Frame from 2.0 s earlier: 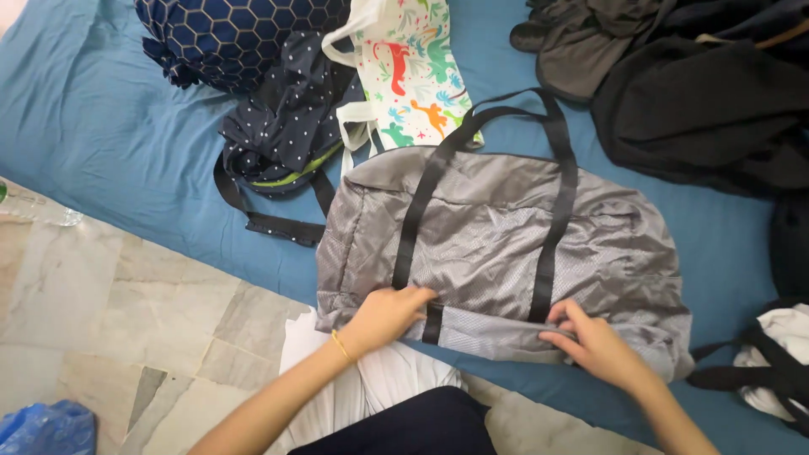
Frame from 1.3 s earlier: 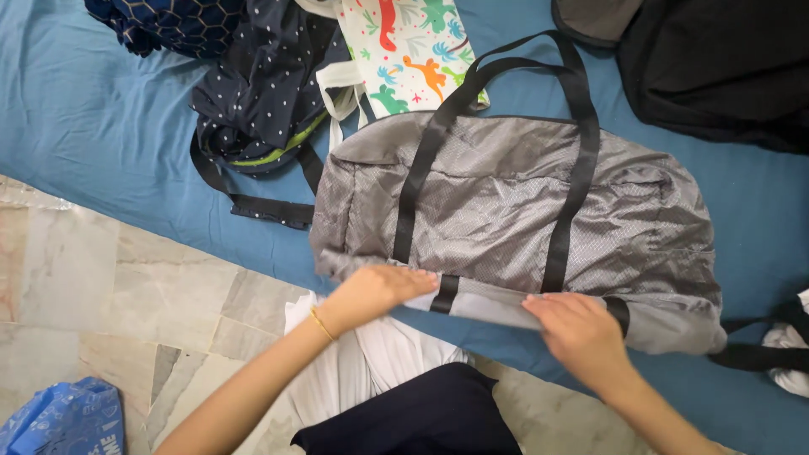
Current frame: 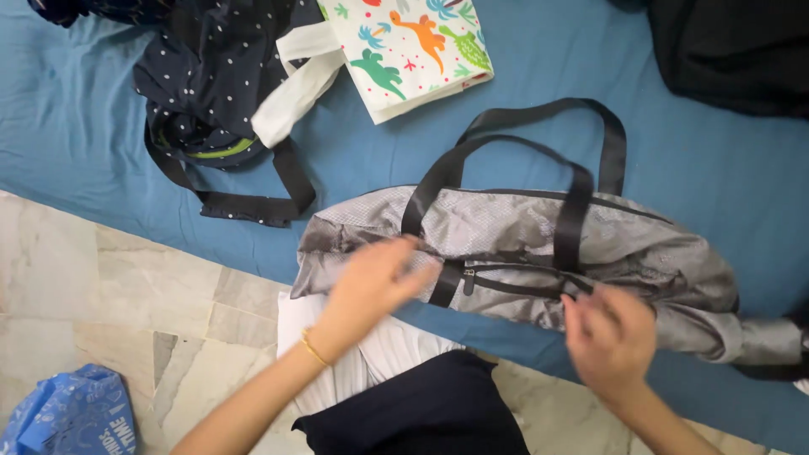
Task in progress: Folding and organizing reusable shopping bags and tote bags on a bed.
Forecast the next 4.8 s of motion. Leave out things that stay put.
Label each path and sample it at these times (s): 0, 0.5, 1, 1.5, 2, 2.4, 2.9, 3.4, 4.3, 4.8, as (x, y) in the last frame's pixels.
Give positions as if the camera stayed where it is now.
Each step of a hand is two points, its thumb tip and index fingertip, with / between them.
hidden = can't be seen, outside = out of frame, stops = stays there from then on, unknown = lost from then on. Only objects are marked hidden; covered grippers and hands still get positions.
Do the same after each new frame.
gray duffel bag with black straps: (518, 259) (515, 269) (516, 262) (534, 254) (538, 247) (459, 230) (435, 230) (396, 227) (404, 239) (410, 252)
left hand: (410, 287)/(431, 265) (402, 294)/(429, 275) (383, 245)/(371, 222) (522, 286)/(533, 232) (528, 297)/(550, 237) (501, 290)/(453, 231) (481, 299)/(464, 242) (486, 292)/(421, 271) (422, 300)/(394, 274) (434, 302)/(411, 272)
right hand: (562, 310)/(579, 309) (578, 337)/(548, 295) (576, 260)/(596, 257) (543, 298)/(561, 254) (601, 261)/(649, 249) (516, 259)/(504, 231) (543, 282)/(503, 262) (461, 280)/(433, 254) (455, 297)/(424, 275) (439, 299)/(402, 266)

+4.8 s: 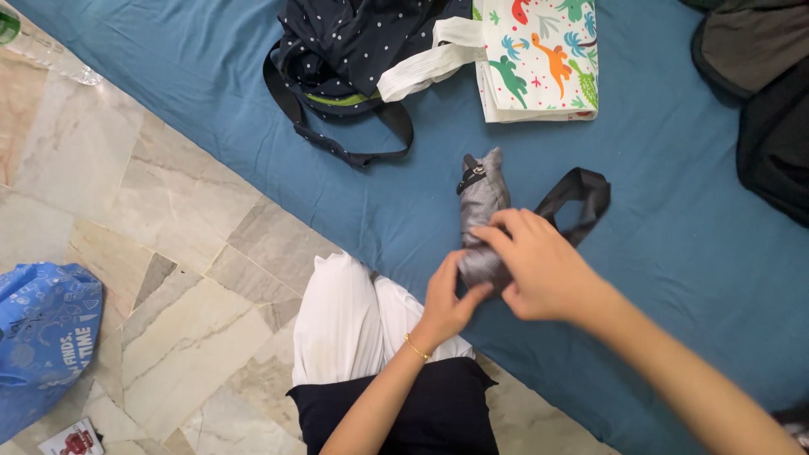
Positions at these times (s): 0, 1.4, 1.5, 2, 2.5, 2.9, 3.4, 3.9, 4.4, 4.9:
gray duffel bag with black straps: (488, 234) (529, 257) (532, 255) (512, 209) (508, 203) (506, 208) (538, 285) (541, 297) (553, 284) (545, 301)
left hand: (493, 287)/(477, 254) (505, 285)/(539, 212) (510, 277)/(536, 218) (513, 218)/(509, 180) (485, 191)/(503, 170) (477, 198)/(501, 174) (513, 299)/(556, 240) (539, 334)/(543, 270) (553, 306)/(544, 208) (536, 332)/(537, 284)
right hand: (509, 283)/(483, 242) (550, 253)/(524, 238) (553, 237)/(530, 241) (528, 287)/(553, 275) (625, 298)/(597, 301) (704, 258)/(680, 259) (772, 282)/(732, 227) (591, 318)/(564, 241) (536, 322)/(546, 249) (544, 338)/(563, 265)

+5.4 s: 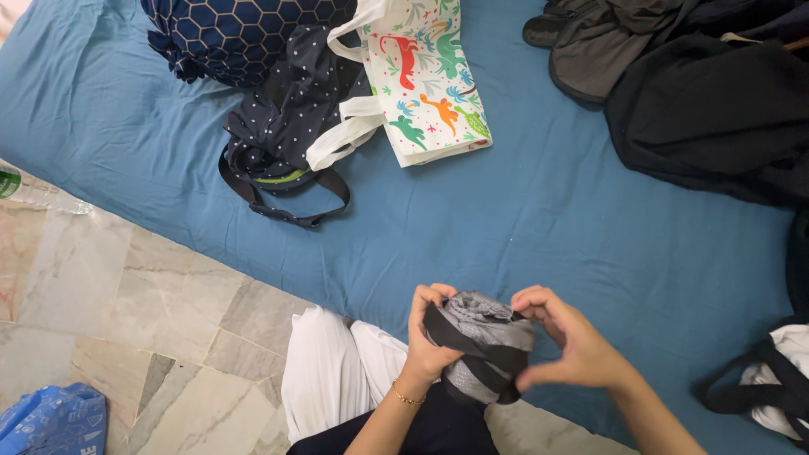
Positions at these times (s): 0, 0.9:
gray duffel bag with black straps: (482, 344) (471, 287)
left hand: (474, 345)/(443, 305) (446, 279)/(439, 264)
right hand: (527, 388)/(516, 309) (526, 299)/(526, 277)

